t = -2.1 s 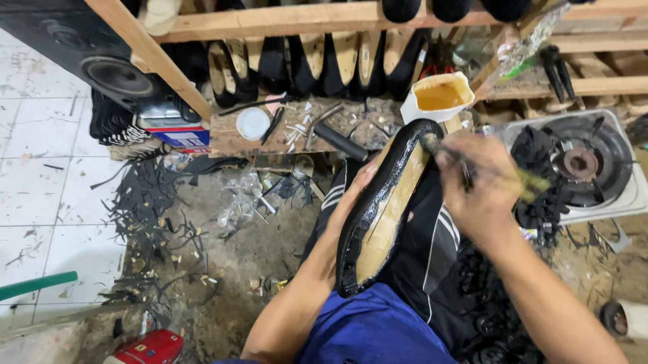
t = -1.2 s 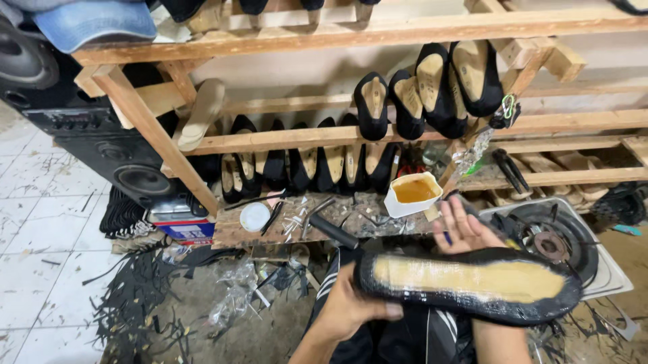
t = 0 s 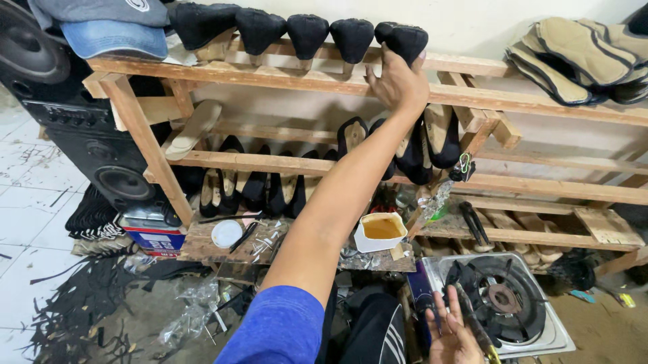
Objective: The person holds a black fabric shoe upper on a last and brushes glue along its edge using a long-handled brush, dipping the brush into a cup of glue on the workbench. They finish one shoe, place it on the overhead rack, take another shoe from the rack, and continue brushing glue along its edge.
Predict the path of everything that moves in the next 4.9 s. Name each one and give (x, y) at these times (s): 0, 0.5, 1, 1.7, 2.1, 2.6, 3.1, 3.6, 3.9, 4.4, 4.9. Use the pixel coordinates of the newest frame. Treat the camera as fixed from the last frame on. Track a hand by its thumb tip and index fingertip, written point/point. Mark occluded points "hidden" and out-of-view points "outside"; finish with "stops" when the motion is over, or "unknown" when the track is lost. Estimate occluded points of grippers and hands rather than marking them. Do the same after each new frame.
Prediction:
black shoe on a last: (402, 42) (400, 45) (397, 57) (397, 57) hidden hidden hidden hidden hidden hidden hidden
black shoe on a last: (351, 136) (351, 136) (351, 136) (342, 157) (349, 260) (337, 238) (327, 276) (307, 286) (309, 288) (312, 284) (326, 277)
long-handled glue brush: (476, 324) (470, 325) (465, 328) (441, 312) (436, 256) (422, 279) (438, 230) (409, 220) (398, 222) (408, 223) (399, 283)
left hand: (421, 57)/(380, 41) (420, 58)/(374, 42) (391, 181)/(370, 149) (322, 164)/(330, 160) (294, 227)/(321, 241) (310, 244)/(319, 212) (300, 276)/(320, 252) (290, 283)/(303, 260) (291, 284)/(304, 262) (292, 276)/(307, 256) (304, 278)/(314, 252)
right hand: (454, 317)/(453, 294) (447, 319)/(454, 293) (444, 323)/(452, 296) (420, 310)/(430, 284) (384, 309)/(454, 232) (389, 276)/(428, 256) (415, 228)/(412, 231) (397, 231)/(406, 231) (389, 234)/(399, 234) (397, 237)/(408, 237) (359, 268)/(365, 257)

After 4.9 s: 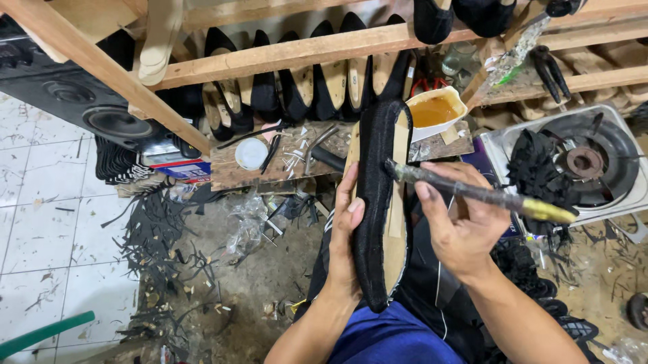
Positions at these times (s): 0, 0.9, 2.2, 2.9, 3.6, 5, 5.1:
black shoe on a last: (382, 202) (385, 212) (361, 216) (383, 196) (390, 205) stops
long-handled glue brush: (478, 193) (469, 261) (445, 98) (494, 186) (484, 210) (484, 275) (476, 298)
left hand: (354, 205)/(357, 165) (355, 214)/(360, 168) (330, 218)/(343, 182) (356, 201)/(361, 166) (362, 215)/(363, 170) (364, 210)/(367, 168) (362, 209)/(367, 169)
right hand: (421, 181)/(428, 167) (413, 221)/(419, 208) (434, 112)/(449, 113) (432, 183)/(441, 165) (429, 207)/(427, 190) (422, 235)/(425, 219) (413, 253)/(418, 238)

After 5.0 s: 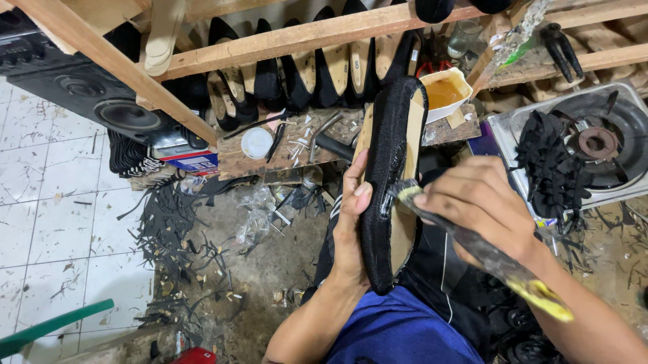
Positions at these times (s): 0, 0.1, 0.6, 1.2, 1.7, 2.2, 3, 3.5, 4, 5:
black shoe on a last: (393, 185) (393, 185) (391, 184) (373, 194) (373, 190) (392, 175) (394, 180) (401, 182) stops
long-handled glue brush: (483, 251) (475, 274) (469, 274) (467, 75) (468, 78) (488, 180) (486, 231) (484, 249) (482, 257) (475, 307)
left hand: (364, 191)/(369, 151) (363, 190)/(369, 152) (362, 191)/(368, 151) (338, 194)/(363, 156) (338, 187)/(365, 156) (365, 182)/(372, 145) (366, 182)/(375, 146) (370, 181)/(384, 148) (371, 180)/(383, 146) (372, 171)/(390, 147)
right hand: (422, 214)/(424, 198) (413, 232)/(418, 217) (416, 238)/(416, 219) (449, 90)/(461, 88) (459, 92)/(474, 93) (428, 177)/(432, 162) (423, 218)/(426, 203) (425, 207)/(424, 200) (427, 220)/(421, 210) (422, 259)/(413, 246)

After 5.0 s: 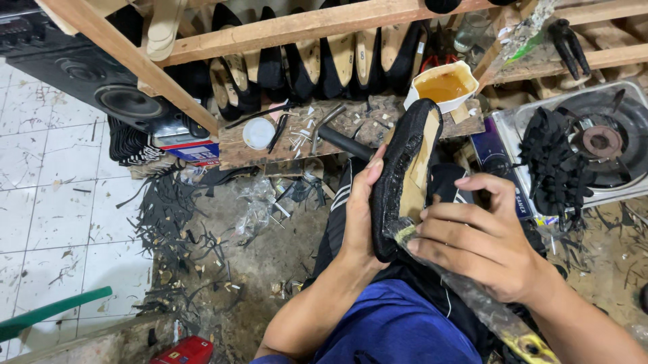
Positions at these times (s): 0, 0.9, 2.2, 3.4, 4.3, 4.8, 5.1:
black shoe on a last: (405, 179) (406, 179) (415, 181) (416, 188) (360, 216) (351, 201) (362, 203)
long-handled glue brush: (476, 299) (469, 313) (505, 183) (516, 216) (488, 70) (454, 74) (477, 63)
left hand: (375, 163)/(394, 140) (377, 163)/(403, 137) (387, 177)/(397, 143) (383, 183)/(402, 146) (351, 248)/(337, 194) (363, 233)/(318, 177) (384, 231)/(337, 175)
right hand: (424, 251)/(415, 238) (430, 270)/(419, 261) (441, 221)/(436, 199) (457, 195)/(456, 181) (470, 85)/(475, 80) (451, 94)/(461, 90) (469, 86)/(481, 78)

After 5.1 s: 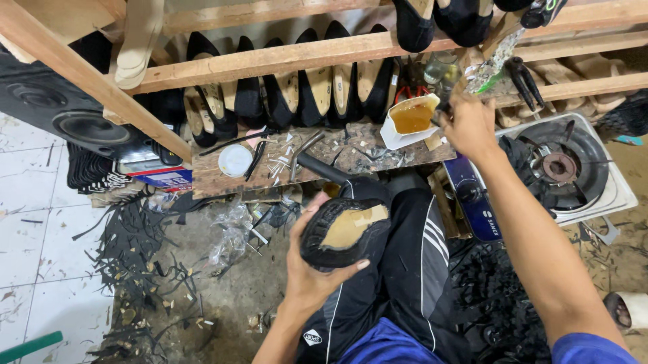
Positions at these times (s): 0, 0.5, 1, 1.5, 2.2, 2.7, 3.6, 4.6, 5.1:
black shoe on a last: (344, 234) (384, 213) (399, 210) (405, 216) (408, 226) (412, 231) (416, 251) (419, 265) (403, 269)
long-handled glue brush: (446, 94) (512, 250) (533, 260) (530, 294) (531, 282) (534, 284) (534, 303) (530, 303) (523, 272)
left hand: (367, 261)/(318, 206) (416, 240)/(368, 206) (427, 241)/(387, 201) (427, 250)/(391, 199) (432, 261)/(397, 200) (432, 270)/(402, 201) (429, 295)/(407, 212) (424, 305)/(409, 214) (399, 271)/(379, 199)
right hand: (440, 115)/(450, 108) (439, 236)/(447, 219) (444, 250)/(449, 229) (441, 254)/(445, 243) (445, 247)/(452, 236) (452, 249)/(456, 239) (457, 251)/(449, 249) (461, 255)/(451, 248) (448, 226)/(453, 218)

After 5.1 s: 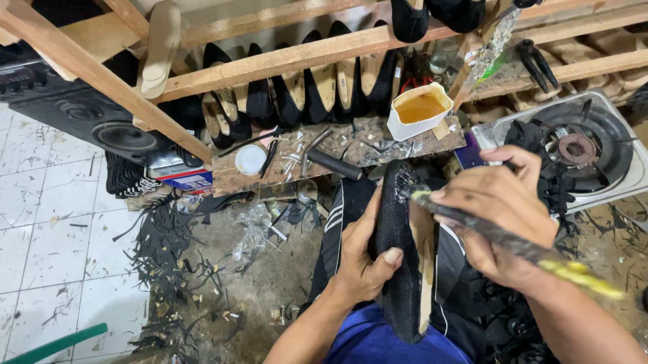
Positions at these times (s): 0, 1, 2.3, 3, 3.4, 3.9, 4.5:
black shoe on a last: (405, 250) (402, 258) (358, 261) (385, 230) (392, 240) (391, 244) (386, 247)
long-handled glue brush: (514, 244) (509, 270) (432, 94) (503, 178) (520, 195) (520, 185) (505, 246)
left hand: (400, 252)/(381, 185) (392, 247)/(383, 183) (320, 231)/(342, 218) (371, 218)/(361, 175) (380, 236)/(370, 182) (381, 243)/(373, 187) (369, 231)/(365, 177)
right hand: (443, 205)/(445, 195) (440, 223)/(440, 215) (428, 116)/(443, 116) (434, 175)/(443, 157) (441, 179)/(448, 161) (440, 179)/(451, 161) (433, 229)/(426, 211)

